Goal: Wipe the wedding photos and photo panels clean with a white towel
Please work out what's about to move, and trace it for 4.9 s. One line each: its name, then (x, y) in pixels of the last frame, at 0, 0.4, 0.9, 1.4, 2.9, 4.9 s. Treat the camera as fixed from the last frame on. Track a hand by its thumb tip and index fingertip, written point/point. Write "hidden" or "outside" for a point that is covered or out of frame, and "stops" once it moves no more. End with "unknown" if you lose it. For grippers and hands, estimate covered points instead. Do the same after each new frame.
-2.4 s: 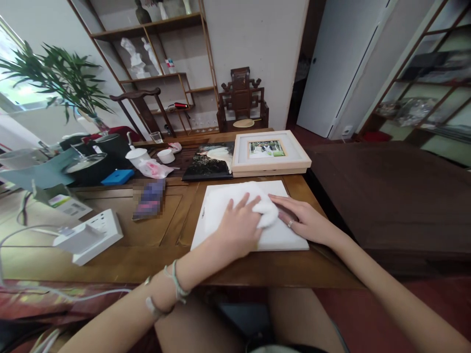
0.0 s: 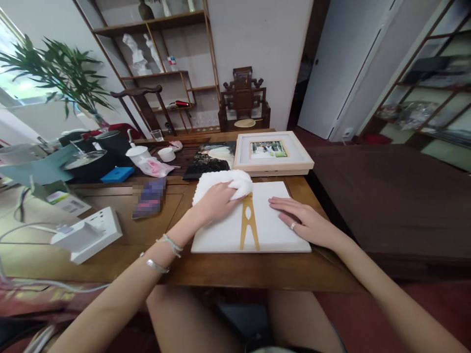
white fluffy towel: (221, 190) (206, 243) (210, 192) (202, 250) (257, 217) (143, 257)
left hand: (242, 197)/(237, 198) (216, 270)/(220, 274) (227, 208)/(231, 202) (221, 270)/(235, 259) (280, 240)/(278, 236) (218, 281)/(220, 268)
right hand: (281, 215)/(268, 206) (281, 217)/(267, 205) (281, 216)/(267, 206) (281, 217)/(267, 206) (288, 202)/(279, 194) (268, 246)/(244, 239)

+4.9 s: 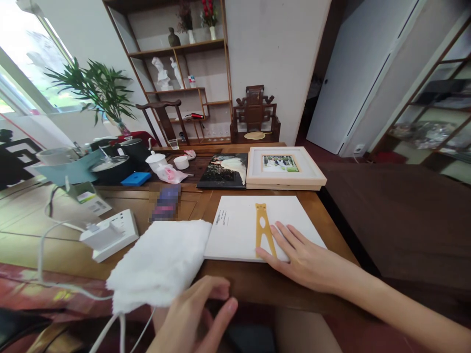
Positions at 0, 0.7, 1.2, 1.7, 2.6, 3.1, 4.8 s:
white couple portrait panel: (263, 227) (261, 217) (256, 162) (208, 161) (212, 160) (215, 160) (216, 169)
left hand: (235, 291)/(236, 278) (247, 228)/(230, 213) (231, 202)/(221, 189) (208, 175)/(204, 165) (210, 178)/(212, 181) unknown
right hand: (282, 260)/(258, 251) (293, 248)/(269, 228) (284, 161)/(288, 160) (251, 161)/(251, 139) (227, 165)/(215, 161) (231, 165)/(219, 162) (225, 175)/(213, 171)

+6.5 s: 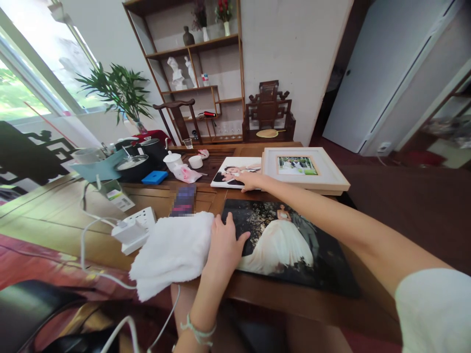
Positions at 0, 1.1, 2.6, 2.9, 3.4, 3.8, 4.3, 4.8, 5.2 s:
white fluffy towel: (173, 251) (173, 249) (225, 216) (227, 217) (226, 218) (224, 197) (247, 225) (234, 211) (265, 259)
white couple portrait panel: (237, 173) (248, 177) stops
left hand: (245, 231)/(229, 214) (189, 269)/(193, 268) (237, 226)/(243, 218) (237, 232)/(245, 221) (238, 232)/(244, 222) (230, 211)/(237, 202) (256, 249)/(265, 246) (244, 230)/(250, 223) (268, 294)/(281, 296)
right hand: (243, 193)/(231, 179) (320, 236)/(315, 224) (318, 239)/(306, 218) (316, 235)/(305, 217) (322, 243)/(308, 222) (323, 245)/(308, 222) (322, 240)/(309, 218) stops

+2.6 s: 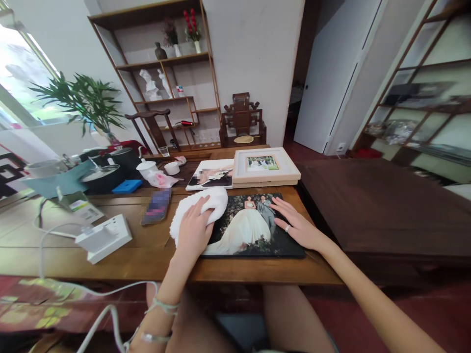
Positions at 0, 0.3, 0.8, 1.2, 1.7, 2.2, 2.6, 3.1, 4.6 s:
white fluffy towel: (197, 213) (200, 214) (200, 214) (195, 195) (217, 218) (206, 207) (233, 244) (211, 212) (213, 222)
left hand: (208, 220)/(214, 213) (209, 226)/(217, 216) (210, 225)/(216, 216) (199, 205)/(207, 197) (225, 237)/(234, 234) (216, 223)/(221, 216) (234, 271)/(246, 271) (216, 229)/(224, 225) (217, 240)/(227, 235)

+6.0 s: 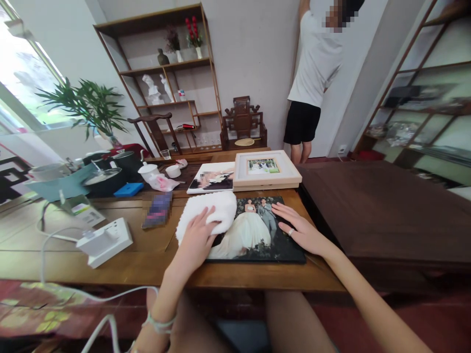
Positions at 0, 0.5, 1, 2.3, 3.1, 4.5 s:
white fluffy towel: (206, 214) (200, 224) (209, 228) (235, 224) (242, 233) (255, 239)
left hand: (212, 233)/(220, 228) (201, 244)/(214, 240) (212, 247)/(226, 244) (242, 245)/(256, 237) (242, 252)/(261, 252) (266, 258)/(276, 260)

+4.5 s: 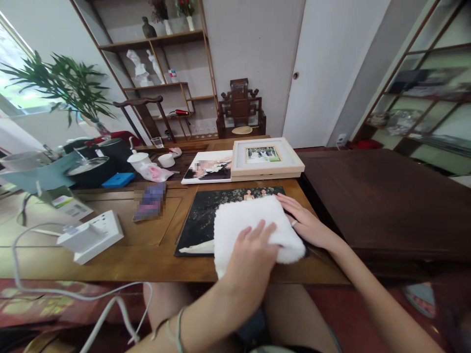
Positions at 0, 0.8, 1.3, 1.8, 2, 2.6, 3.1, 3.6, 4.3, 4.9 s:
white fluffy towel: (255, 231) (244, 227) (240, 219) (221, 220) (201, 204) (232, 240) (200, 213) (215, 227) (181, 226) (233, 252)
left hand: (267, 251)/(277, 253) (252, 245)/(267, 246) (247, 239)/(263, 237) (224, 242)/(245, 239) (212, 218)/(225, 216) (235, 264)/(253, 269) (208, 229)/(224, 223) (220, 251)/(240, 246) (192, 241)/(204, 235) (238, 274)/(252, 282)

